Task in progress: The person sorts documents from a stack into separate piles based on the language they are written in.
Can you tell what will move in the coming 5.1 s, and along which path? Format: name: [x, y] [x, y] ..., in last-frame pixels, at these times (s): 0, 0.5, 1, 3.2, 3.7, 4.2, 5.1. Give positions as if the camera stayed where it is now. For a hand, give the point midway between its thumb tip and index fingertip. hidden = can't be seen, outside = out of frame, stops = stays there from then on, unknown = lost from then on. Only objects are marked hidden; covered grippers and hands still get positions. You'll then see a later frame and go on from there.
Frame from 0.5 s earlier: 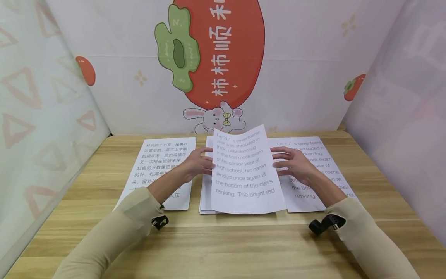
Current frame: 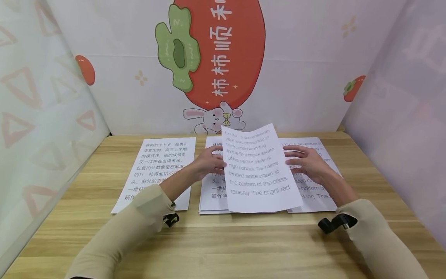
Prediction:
white sheet with English text: [257, 167] [268, 167] [280, 168] [312, 168] [311, 170] stops
left hand: [225, 157] [236, 155] [247, 156] [280, 177] [283, 177] [279, 173] [267, 163]
right hand: [287, 155] [297, 154] [306, 156] [342, 154] unknown

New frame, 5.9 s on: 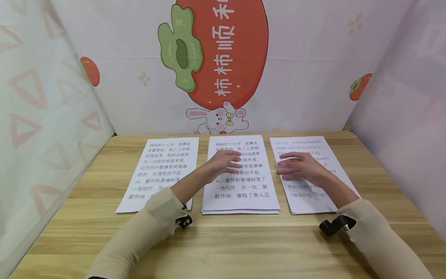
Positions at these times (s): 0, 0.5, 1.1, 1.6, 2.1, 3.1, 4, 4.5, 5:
left hand: [240, 157] [224, 156] [213, 153] [208, 152] [208, 154] [207, 154] [207, 158] [210, 161] [208, 158]
right hand: [282, 161] [278, 160] [278, 161] [279, 160] [279, 160] [279, 161] [277, 162] [277, 163] [273, 162]

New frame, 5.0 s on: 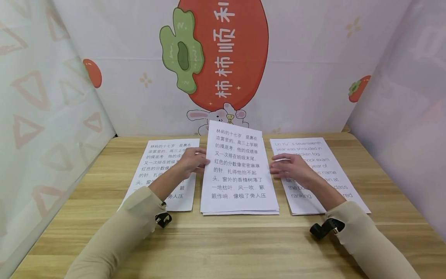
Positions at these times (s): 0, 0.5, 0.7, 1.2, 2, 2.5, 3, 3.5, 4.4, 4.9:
white sheet with Chinese text: [238, 166] [237, 164] [238, 165] [236, 166] [227, 166] [220, 165] [211, 166] [201, 165] [185, 164] [177, 166]
left hand: [209, 158] [209, 158] [209, 157] [207, 157] [196, 156] [189, 154] [180, 153] [168, 153] [152, 152] [143, 153]
right hand: [274, 163] [270, 163] [270, 163] [269, 164] [259, 164] [252, 161] [244, 158] [235, 156] [219, 156] [212, 157]

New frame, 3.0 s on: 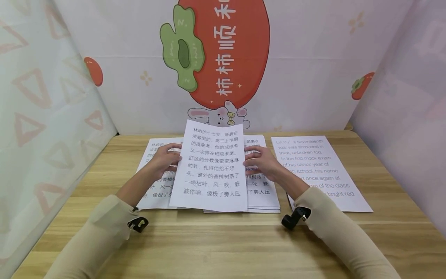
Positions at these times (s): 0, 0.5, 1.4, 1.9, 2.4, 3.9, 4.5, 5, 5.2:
white sheet with Chinese text: [212, 164] [201, 164] [186, 163] [178, 165] [171, 166] [167, 171] stops
left hand: [181, 152] [169, 151] [153, 150] [144, 151] [138, 153] [136, 154] [155, 154] [169, 158] [174, 158]
right hand: [245, 156] [236, 154] [220, 154] [213, 156] [206, 158] [202, 159] [215, 158] [239, 156] [247, 154]

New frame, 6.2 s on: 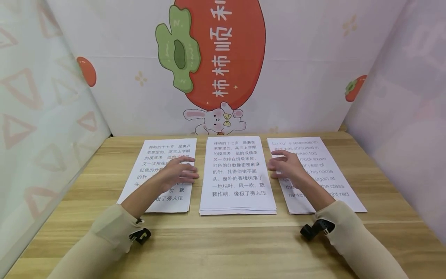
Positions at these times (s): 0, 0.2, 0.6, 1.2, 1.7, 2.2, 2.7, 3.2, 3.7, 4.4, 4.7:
white sheet with Chinese text: [236, 172] [236, 172] [236, 172] [236, 172] [236, 172] [236, 171] [236, 172] [236, 172] [237, 171] [233, 170] [225, 169]
left hand: [192, 165] [194, 163] [197, 164] [198, 163] [198, 162] [201, 161] [207, 164] [208, 167] [208, 165] [202, 162] [195, 163]
right hand: [273, 157] [273, 158] [273, 158] [273, 158] [273, 158] [272, 158] [270, 159] [267, 163] [267, 164] [263, 163] [257, 162]

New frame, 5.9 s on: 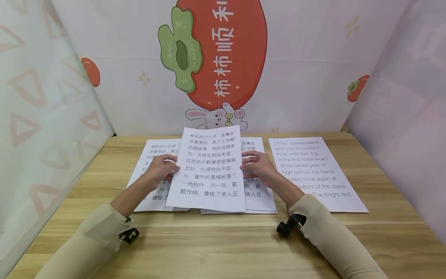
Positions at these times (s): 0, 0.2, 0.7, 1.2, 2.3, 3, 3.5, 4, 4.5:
white sheet with Chinese text: [210, 167] [208, 167] [203, 166] [199, 167] [186, 165] [171, 166] [165, 168] [163, 170] [164, 171]
left hand: [178, 165] [176, 165] [172, 167] [166, 164] [153, 162] [138, 163] [132, 164] [129, 165] [129, 167]
right hand: [241, 161] [239, 162] [236, 163] [230, 163] [217, 162] [204, 164] [200, 165] stops

